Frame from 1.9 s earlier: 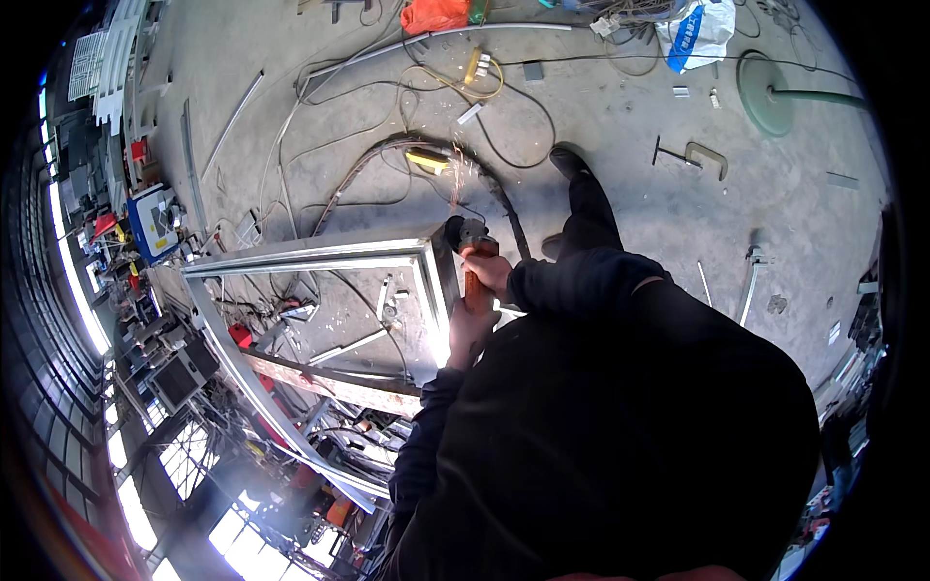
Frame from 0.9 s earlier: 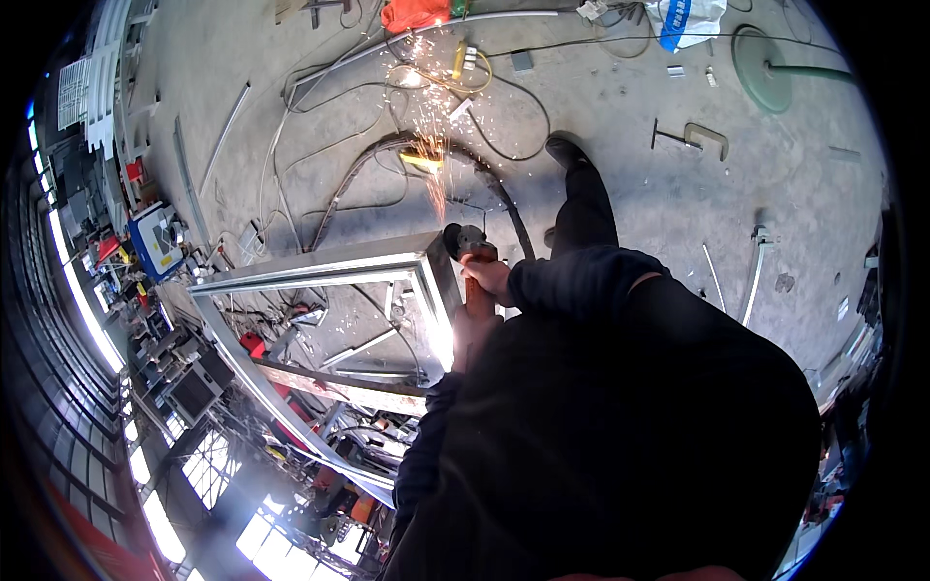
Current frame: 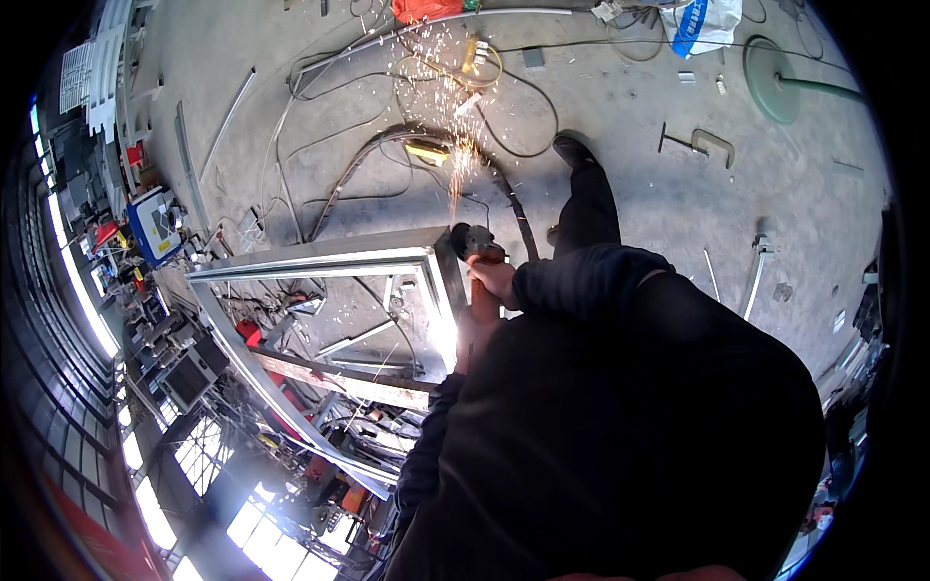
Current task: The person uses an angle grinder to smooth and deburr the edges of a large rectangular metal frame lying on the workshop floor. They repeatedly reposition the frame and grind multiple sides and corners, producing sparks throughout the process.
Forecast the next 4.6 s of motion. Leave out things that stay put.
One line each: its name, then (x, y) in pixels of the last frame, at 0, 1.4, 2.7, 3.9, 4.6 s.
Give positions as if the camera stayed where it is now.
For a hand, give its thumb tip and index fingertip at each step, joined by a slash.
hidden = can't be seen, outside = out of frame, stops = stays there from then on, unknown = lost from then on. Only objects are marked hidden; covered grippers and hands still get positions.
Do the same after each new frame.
orange angle grinder: (484, 270) (503, 271) (484, 42) (193, 10) (113, 143)
left hand: (504, 324)/(477, 309) (525, 318)/(500, 308) (487, 156)/(437, 128) (256, 202)/(271, 192) (220, 188)/(232, 182)
right hand: (466, 271)/(466, 274) (487, 268)/(488, 271) (461, 10)/(463, 34) (176, 12)/(180, 17) (104, 146)/(112, 149)

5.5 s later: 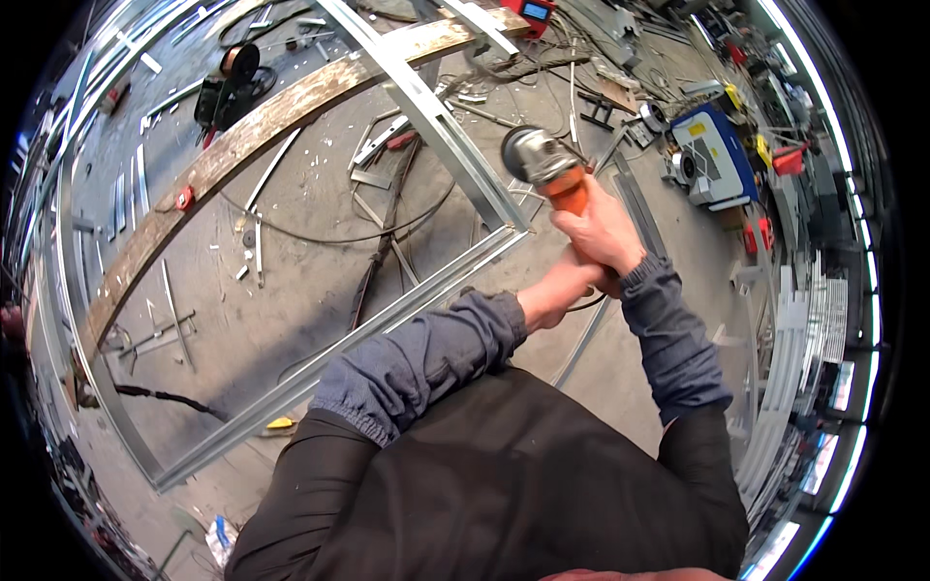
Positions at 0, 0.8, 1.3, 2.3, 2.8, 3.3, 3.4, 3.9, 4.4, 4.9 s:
orange angle grinder: (562, 186) (472, 220) (467, 237) (458, 238) (465, 236) (458, 243) (462, 239) (449, 244) (453, 242) (458, 241)
left hand: (610, 276)/(613, 260) (525, 197)/(539, 191) (512, 219)/(526, 216) (498, 286)/(498, 240) (488, 295)/(491, 245) (487, 303)/(486, 254) (487, 300)/(488, 250) (482, 305)/(482, 263) (488, 300)/(493, 259) (496, 296)/(498, 252)
right hand: (562, 213)/(576, 183) (496, 222)/(487, 206) (492, 240)/(486, 235) (476, 243)/(477, 233) (486, 241)/(484, 229) (477, 248)/(479, 234) (483, 241)/(483, 227) (467, 254)/(468, 239) (471, 250)/(473, 235) (480, 247)/(481, 234)

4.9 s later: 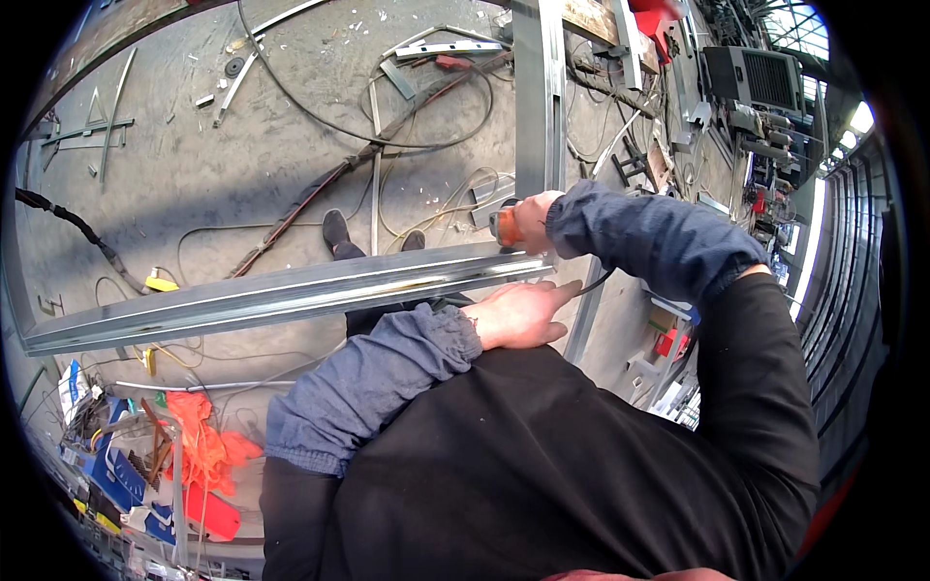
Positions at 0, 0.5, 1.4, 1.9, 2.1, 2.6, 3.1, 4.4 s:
orange angle grinder: (511, 227) (522, 228) (609, 230) (618, 285) (610, 281) (612, 264) stops
left hand: (557, 327)/(577, 281) (560, 329)/(583, 278) (595, 340)/(590, 313) (628, 275)/(607, 300) (608, 261)/(600, 291) (612, 245)/(604, 274) stops
right hand: (535, 251)/(538, 235) (547, 251)/(547, 235) (615, 260)/(622, 234) (617, 284)/(614, 275) (614, 277)/(608, 270) (617, 263)/(615, 258) stops

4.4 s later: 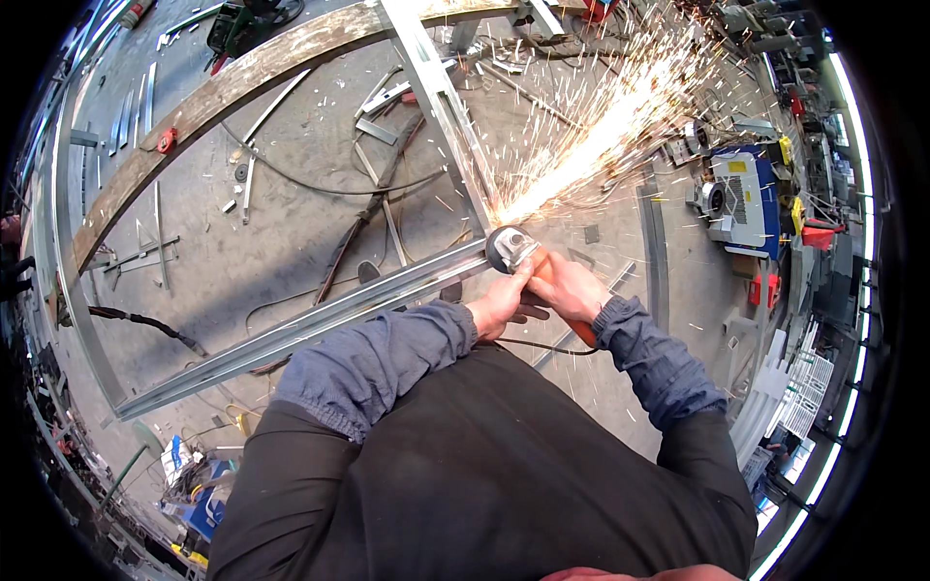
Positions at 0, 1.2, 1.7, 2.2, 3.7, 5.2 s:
orange angle grinder: (542, 276) (554, 282) (587, 270) (573, 266) (574, 294) (493, 296)
left hand: (529, 259)/(550, 287) (538, 260)/(560, 290) (580, 255)/(586, 279) (574, 251)/(573, 273) (569, 275)/(573, 301) (476, 277)/(499, 302)
right hand: (532, 281)/(554, 267) (541, 282)/(564, 271) (578, 270)/(580, 256) (566, 278)/(572, 260) (564, 302)/(576, 280) (478, 296)/(499, 285)

